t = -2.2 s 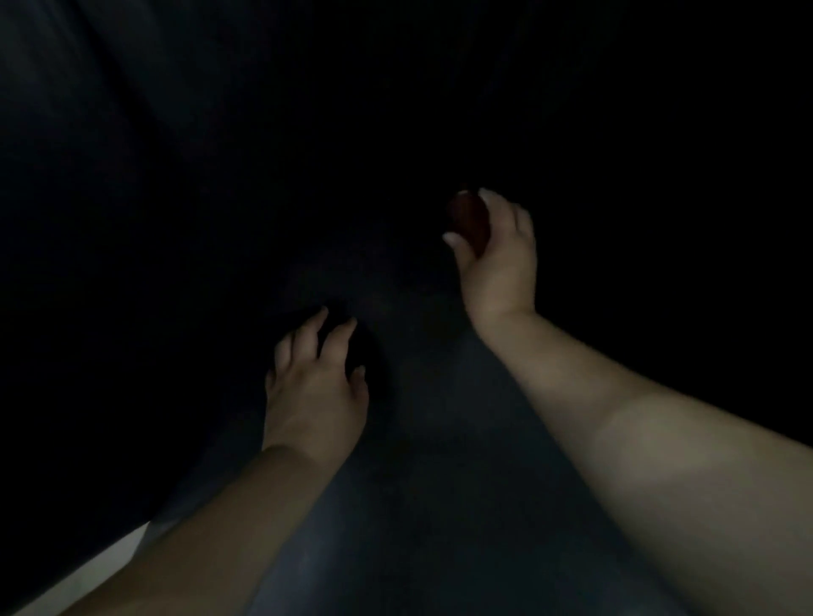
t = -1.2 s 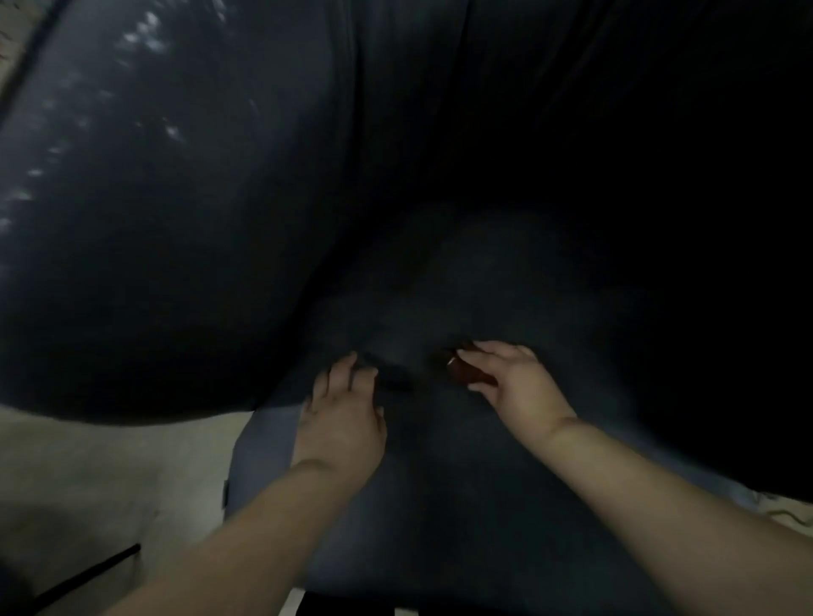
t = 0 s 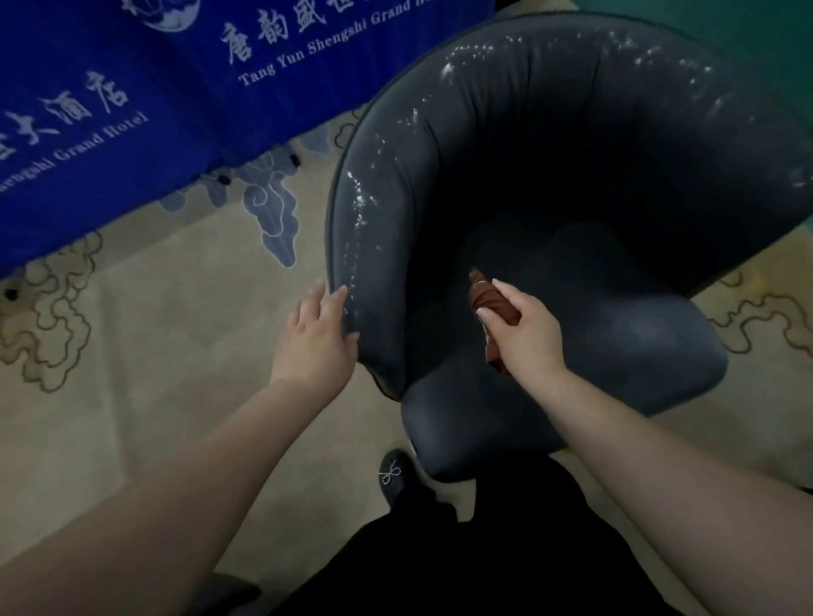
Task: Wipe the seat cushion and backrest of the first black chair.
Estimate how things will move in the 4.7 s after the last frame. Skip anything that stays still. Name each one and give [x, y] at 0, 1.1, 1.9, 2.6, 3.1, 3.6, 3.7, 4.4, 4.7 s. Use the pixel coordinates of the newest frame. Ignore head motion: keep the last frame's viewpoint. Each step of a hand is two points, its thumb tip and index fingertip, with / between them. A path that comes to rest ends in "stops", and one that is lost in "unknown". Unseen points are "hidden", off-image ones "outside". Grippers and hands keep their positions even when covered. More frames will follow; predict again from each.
folded brown cloth: [494, 314] [387, 301] [351, 296] [379, 263] [370, 258] [360, 247] [363, 233] [393, 239] [382, 230]
left hand: [352, 331]/[336, 285] [335, 271]/[331, 208] [336, 277]/[333, 198] [337, 274]/[331, 191] [337, 271]/[331, 189] [338, 264]/[333, 181] [339, 265]/[334, 183] [343, 266]/[333, 182] [342, 256]/[331, 174]
right hand: [484, 306]/[494, 277] [377, 293]/[405, 272] [345, 299]/[362, 271] [372, 266]/[387, 239] [361, 268]/[370, 238] [352, 256]/[354, 232] [358, 241]/[359, 215] [384, 232]/[399, 214] [371, 230]/[385, 205]

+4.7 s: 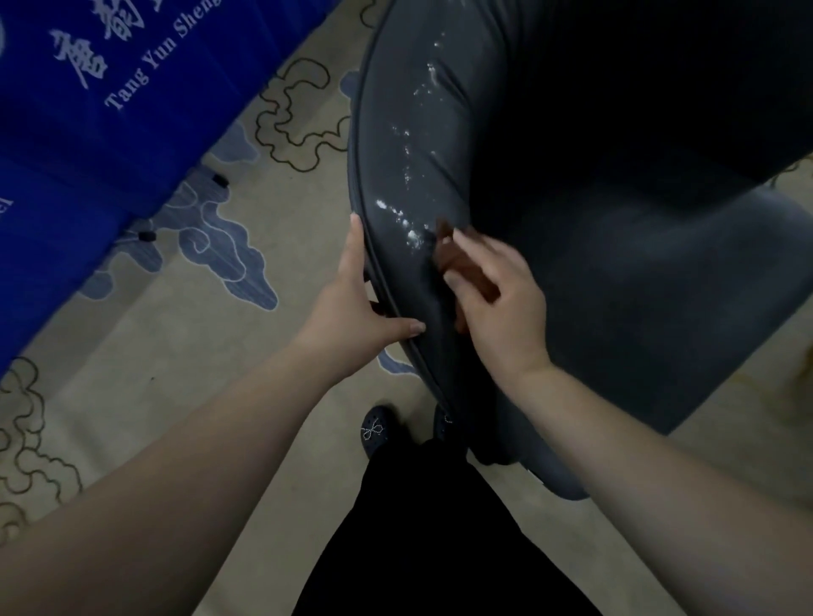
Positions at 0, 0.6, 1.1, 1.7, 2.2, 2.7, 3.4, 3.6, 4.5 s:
folded brown cloth: [465, 268] [413, 223] [388, 189] [387, 198] [391, 191] [380, 176] [444, 61] [438, 128] [478, 175]
left hand: [420, 327]/[350, 212] [419, 325]/[349, 210] [415, 318]/[353, 207] [414, 305]/[347, 201] [398, 259]/[348, 163] [397, 248]/[366, 168] [393, 153]/[373, 44] [395, 149]/[377, 36] [414, 113]/[384, 3]
right hand: [448, 274]/[455, 230] [410, 243]/[401, 204] [394, 212]/[372, 178] [396, 219]/[376, 187] [395, 212]/[374, 181] [383, 190]/[363, 166] [436, 78]/[439, 35] [425, 141]/[426, 107] [460, 175]/[475, 135]

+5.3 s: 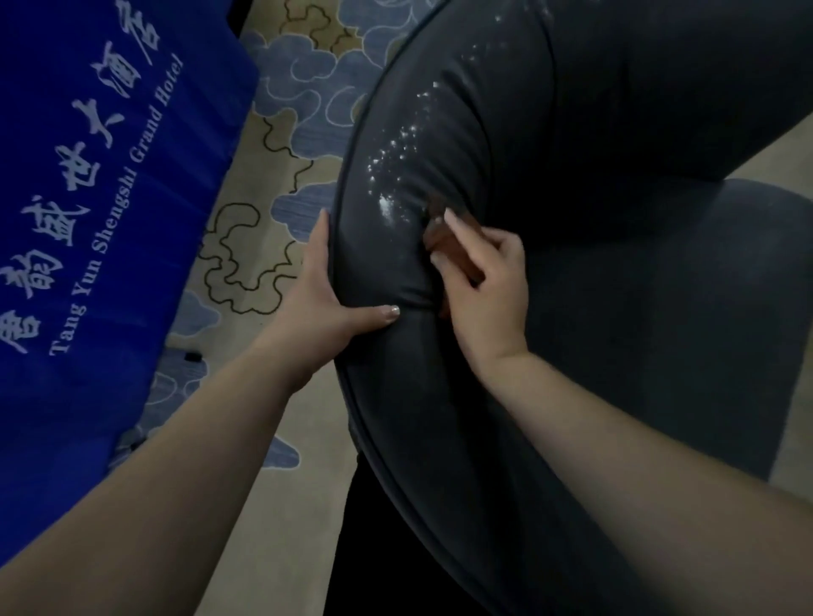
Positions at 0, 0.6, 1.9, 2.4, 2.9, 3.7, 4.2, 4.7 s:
folded brown cloth: [453, 249] [414, 256] [375, 163] [388, 114] [422, 88] [456, 206] [476, 185] [471, 112]
left hand: [398, 310]/[329, 204] [373, 302]/[337, 181] [359, 263]/[352, 136] [369, 239]/[362, 127] [386, 206]/[374, 106] [390, 209]/[385, 104] [408, 175]/[388, 67] [420, 142]/[421, 34]
right hand: [436, 255]/[447, 211] [398, 272]/[392, 237] [363, 175]/[353, 149] [380, 122]/[373, 97] [413, 99]/[411, 64] [438, 209]/[449, 176] [460, 187]/[477, 146] [454, 113]/[476, 74]

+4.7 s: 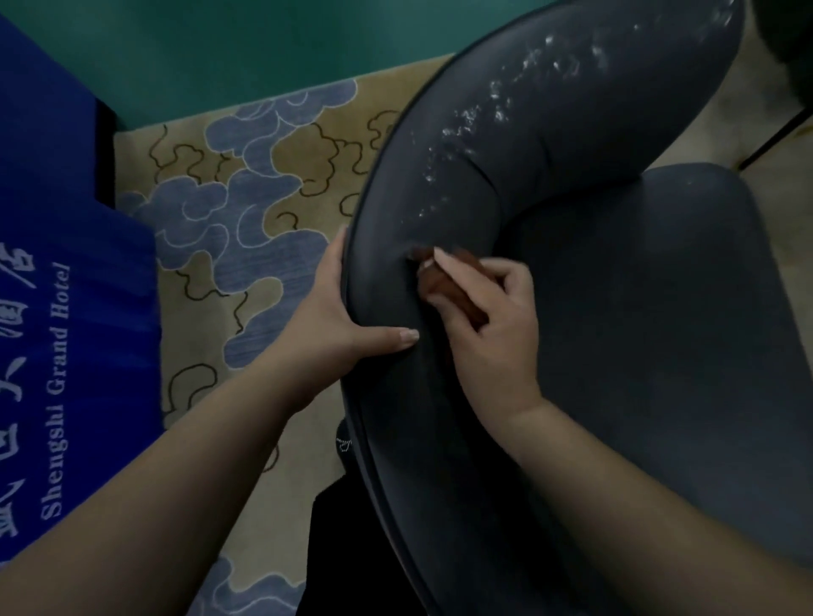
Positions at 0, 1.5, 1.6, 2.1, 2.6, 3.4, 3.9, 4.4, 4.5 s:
folded brown cloth: [451, 285] [487, 114] [471, 147] [471, 148] [490, 98] [516, 82] [554, 58] [616, 27] [615, 32]
left hand: [415, 338]/[357, 221] [403, 226]/[399, 121] [406, 210]/[406, 106] [422, 164]/[441, 74] [443, 113]/[481, 35] [479, 91]/[518, 22] [500, 80]/[545, 7] [527, 55]/outside [533, 57]/outside
right hand: [433, 292]/[440, 248] [462, 113]/[481, 77] [448, 154]/[464, 113] [445, 150]/[461, 112] [462, 99]/[482, 63] [489, 84]/[515, 52] [534, 55]/[560, 27] [595, 22]/outside [594, 28]/[625, 5]

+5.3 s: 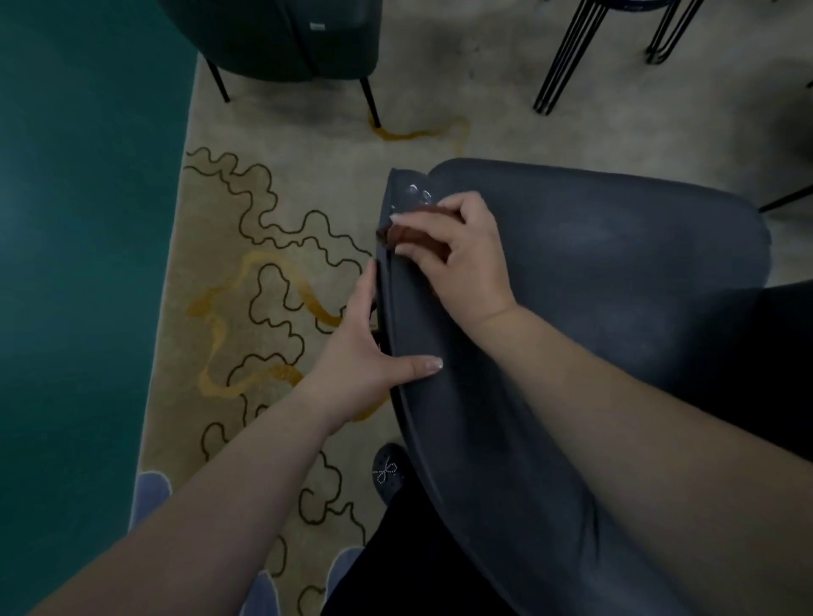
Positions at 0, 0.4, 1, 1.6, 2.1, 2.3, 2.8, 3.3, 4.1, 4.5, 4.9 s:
folded brown cloth: [418, 234] [401, 250] [404, 242] [440, 181] [442, 204] [425, 197] [412, 166] [399, 177] [442, 215] [473, 272] [496, 277]
left hand: [443, 362]/[383, 253] [440, 354]/[388, 272] [443, 341]/[387, 280] [436, 252]/[371, 220] [391, 246]/[373, 221] [385, 249]/[371, 226] [384, 248]/[375, 226] [382, 250]/[374, 229] [383, 248]/[376, 227] [384, 244]/[374, 225] [381, 256]/[361, 231]
right hand: [401, 245]/[397, 215] [383, 268]/[372, 243] [388, 257]/[381, 231] [431, 163]/[425, 149] [428, 199]/[420, 178] [410, 189]/[402, 166] [394, 155]/[390, 139] [375, 172]/[370, 160] [426, 208]/[424, 182] [457, 269]/[453, 244] [473, 259]/[464, 237]

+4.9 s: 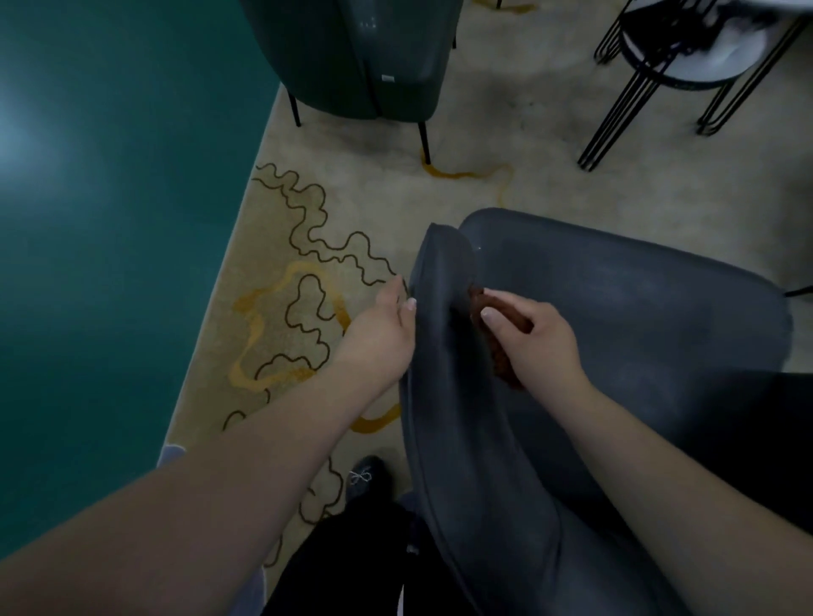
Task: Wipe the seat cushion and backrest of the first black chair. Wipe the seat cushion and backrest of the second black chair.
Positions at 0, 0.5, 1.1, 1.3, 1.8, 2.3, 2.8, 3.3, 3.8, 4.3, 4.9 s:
folded brown cloth: [502, 329] [390, 225] [384, 124] [401, 78] outside outside outside outside outside outside outside
left hand: [409, 297]/[396, 272] [235, 237]/[244, 198] [231, 120]/[243, 98] [250, 65]/[260, 44] outside outside outside outside outside outside outside/[367, 6]
right hand: [485, 311]/[480, 290] [374, 199]/[386, 189] [373, 95]/[391, 92] [391, 49]/[408, 45] outside outside outside outside outside outside outside

